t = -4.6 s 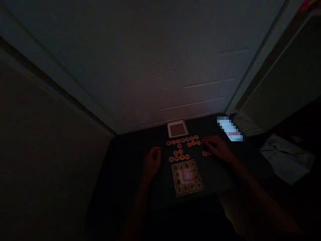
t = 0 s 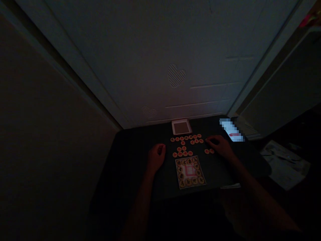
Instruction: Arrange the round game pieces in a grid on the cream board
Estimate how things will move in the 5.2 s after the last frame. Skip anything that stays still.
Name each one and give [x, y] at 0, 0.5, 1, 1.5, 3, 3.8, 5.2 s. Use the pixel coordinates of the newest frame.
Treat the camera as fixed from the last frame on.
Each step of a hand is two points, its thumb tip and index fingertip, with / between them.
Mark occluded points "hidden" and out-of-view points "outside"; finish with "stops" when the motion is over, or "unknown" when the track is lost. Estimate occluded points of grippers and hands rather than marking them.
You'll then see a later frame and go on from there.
round wooden chess piece with black character: [207, 140] [207, 140] [207, 140] [207, 140] [193, 157] [190, 162] [184, 169]
left hand: [165, 147]/[165, 146] [165, 147]/[165, 146] [165, 148]/[166, 147] [165, 148]/[165, 147] [191, 158]/[191, 156] [188, 165]/[189, 162] [180, 175]/[181, 171]
right hand: [208, 142]/[207, 140] [208, 142]/[207, 140] [208, 142]/[208, 140] [208, 142]/[208, 140] [195, 163]/[191, 156] [194, 162]/[191, 161] [189, 170]/[188, 171]

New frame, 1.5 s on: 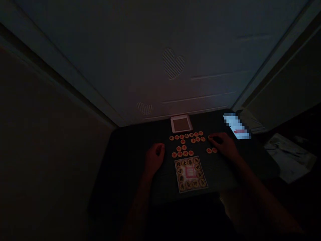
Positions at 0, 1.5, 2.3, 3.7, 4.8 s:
round wooden chess piece with black character: [210, 137] [194, 159] [191, 163] [184, 170] [185, 169]
left hand: [164, 147]/[164, 146] [192, 159]/[192, 157] [189, 167]/[190, 163] [180, 176]/[181, 172] [177, 172]/[179, 170]
right hand: [210, 140]/[210, 137] [196, 165]/[192, 157] [195, 163]/[191, 162] [189, 171]/[188, 172] [197, 169]/[194, 167]

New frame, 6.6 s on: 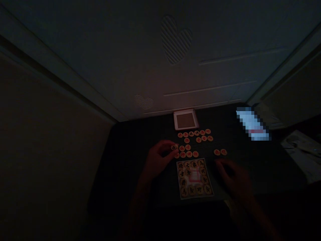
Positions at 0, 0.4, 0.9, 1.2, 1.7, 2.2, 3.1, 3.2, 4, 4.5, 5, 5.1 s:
round wooden chess piece with black character: [174, 147] [181, 152] [194, 164] [198, 174] [196, 174] [195, 174] [195, 172] stops
left hand: [177, 152]/[174, 145] [182, 156]/[180, 153] [192, 168]/[196, 165] [199, 181]/[200, 178] [197, 177]/[199, 174] [196, 179]/[199, 175] [196, 176]/[196, 170] [196, 177]/[196, 172] [192, 139]/[193, 136] [196, 135]/[197, 135] stops

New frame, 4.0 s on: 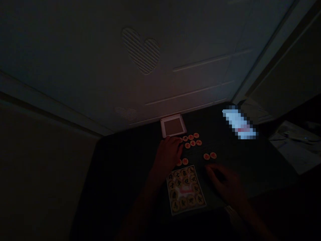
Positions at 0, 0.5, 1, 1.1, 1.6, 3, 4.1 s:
round wooden chess piece with black character: [186, 138] [185, 138] [185, 138] [185, 138] [185, 138] [179, 166] [187, 187]
left hand: [182, 146]/[183, 142] [185, 140]/[186, 140] [186, 140]/[187, 141] [186, 141]/[187, 142] [186, 140]/[186, 141] [181, 170]/[179, 168] [188, 193]/[189, 190]

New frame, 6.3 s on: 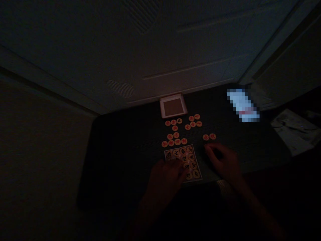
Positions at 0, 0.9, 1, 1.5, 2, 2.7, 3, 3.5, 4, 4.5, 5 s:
round wooden chess piece with black character: [180, 121] [180, 121] [180, 121] [180, 121] [180, 121] [179, 124] [173, 133] [176, 142] [176, 143] [177, 161] [179, 163]
left hand: [186, 170]/[185, 169] [185, 167]/[186, 161] [184, 164]/[185, 157] [182, 123]/[183, 123] [181, 123]/[180, 123] [180, 128]/[179, 118] [176, 137]/[175, 130] [177, 145]/[177, 142] [174, 145]/[179, 141] [177, 163]/[180, 162] [178, 166]/[184, 162]

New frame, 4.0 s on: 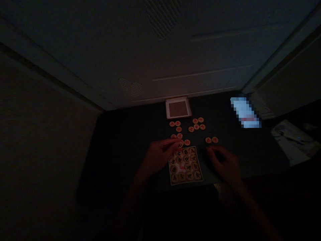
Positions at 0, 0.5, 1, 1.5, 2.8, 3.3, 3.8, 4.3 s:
round wooden chess piece with black character: [180, 143] [180, 160] [181, 162] [181, 166] [181, 168] [181, 168] [181, 168] hidden
left hand: [178, 144]/[182, 141] [180, 163]/[183, 162] [180, 165]/[186, 162] [181, 169]/[182, 166] [178, 170]/[182, 166] [180, 172]/[183, 168] [169, 161]/[168, 154] [173, 167]/[172, 159]
right hand: [208, 152]/[207, 150] [209, 151]/[207, 151] [208, 151]/[207, 151] [209, 150]/[206, 150] [209, 151]/[207, 150] [209, 151]/[207, 150] [209, 154]/[205, 154] [186, 175]/[178, 170]

